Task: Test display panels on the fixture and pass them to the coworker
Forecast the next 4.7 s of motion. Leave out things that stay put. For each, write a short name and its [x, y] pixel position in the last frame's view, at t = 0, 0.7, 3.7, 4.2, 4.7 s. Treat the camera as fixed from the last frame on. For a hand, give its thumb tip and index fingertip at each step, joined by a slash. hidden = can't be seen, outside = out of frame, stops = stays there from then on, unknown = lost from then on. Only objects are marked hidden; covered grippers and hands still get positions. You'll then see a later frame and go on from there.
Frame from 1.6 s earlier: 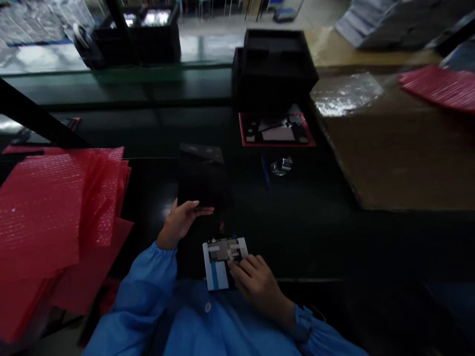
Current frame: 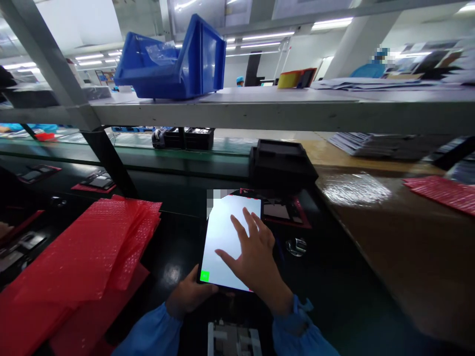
left hand: [213, 288]/[212, 270] [214, 291]/[213, 271] [217, 279]/[212, 274] unknown
right hand: [219, 244]/[230, 217] [265, 217]/[265, 214] [255, 246]/[246, 250] outside outside/[182, 347]

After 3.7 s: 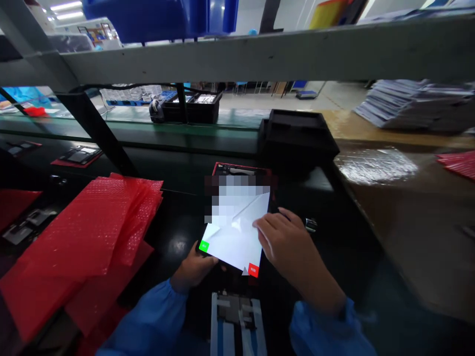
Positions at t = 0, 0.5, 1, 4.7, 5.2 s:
right hand: [265, 227]/[254, 231] [189, 326]/[190, 330] [178, 336]/[188, 318] unknown

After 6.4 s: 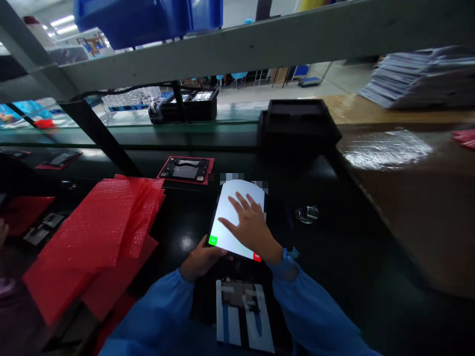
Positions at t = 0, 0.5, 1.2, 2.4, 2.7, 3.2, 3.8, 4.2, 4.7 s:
tablet display panel: [237, 220] [233, 218] [233, 219] [212, 216] [198, 213] [202, 215] [196, 214] [188, 208] [226, 226]
brown flex cable: hidden hidden hidden hidden [227, 244] [239, 255] [236, 263] stops
left hand: [228, 253]/[223, 239] [224, 249]/[223, 234] [227, 251]/[223, 238] [221, 225]/[227, 235] [217, 224]/[224, 228] [216, 225]/[226, 231] [211, 227]/[228, 228] [207, 214]/[225, 218] [208, 209]/[218, 213]
right hand: [222, 215]/[227, 199] [252, 303]/[244, 298] [246, 321]/[239, 315] [236, 231]/[237, 234] [237, 234]/[232, 235] [237, 243]/[236, 249] [229, 249]/[226, 249] [235, 239]/[233, 236] [250, 222]/[247, 231]

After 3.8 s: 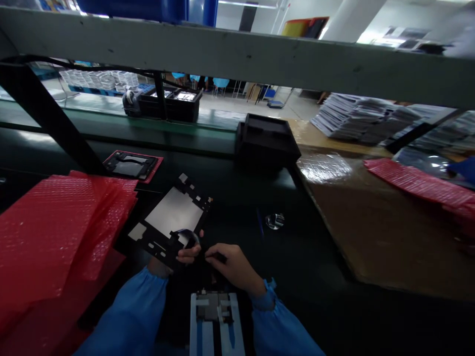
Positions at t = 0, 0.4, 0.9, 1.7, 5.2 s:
tablet display panel: [172, 220] [167, 212] [221, 231] [203, 229] hidden
blue pen: [260, 222] [260, 222] [260, 222] [251, 229] hidden
left hand: [188, 234]/[205, 234] [185, 222]/[204, 225] [186, 215]/[195, 219] [196, 222]/[195, 218] unknown
right hand: [206, 258]/[203, 258] [213, 247]/[211, 243] [228, 230]/[224, 237] [231, 227]/[233, 232] unknown

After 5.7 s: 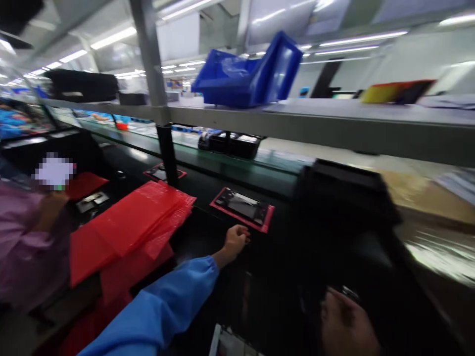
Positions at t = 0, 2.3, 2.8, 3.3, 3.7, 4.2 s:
tablet display panel: hidden hidden hidden [272, 264] [240, 235] [252, 265]
brown flex cable: hidden [246, 290] [246, 290] [243, 298] [240, 305] [254, 300]
left hand: [248, 231]/[250, 228] [249, 243]/[252, 245] [253, 243]/[257, 247] [256, 255]/[253, 240] [231, 235]/[229, 224] [242, 260]/[243, 242]

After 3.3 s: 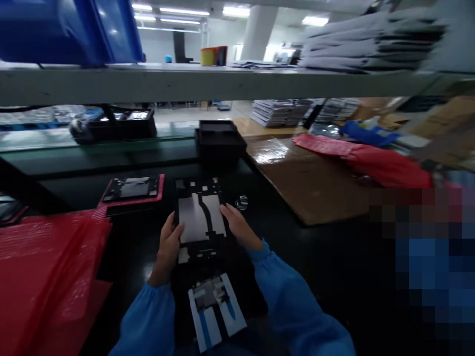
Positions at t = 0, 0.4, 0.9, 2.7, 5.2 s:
tablet display panel: [200, 219] [170, 215] [191, 229] stops
brown flex cable: [198, 257] [198, 263] [203, 250] [205, 248] [203, 253]
left hand: [186, 221]/[181, 211] [162, 221]/[157, 212] [182, 232]/[178, 218] [209, 240]/[203, 238] unknown
right hand: [220, 204]/[218, 215] [198, 272]/[203, 272] [196, 247]/[200, 250] [201, 225]/[198, 227] [209, 226]/[212, 220]

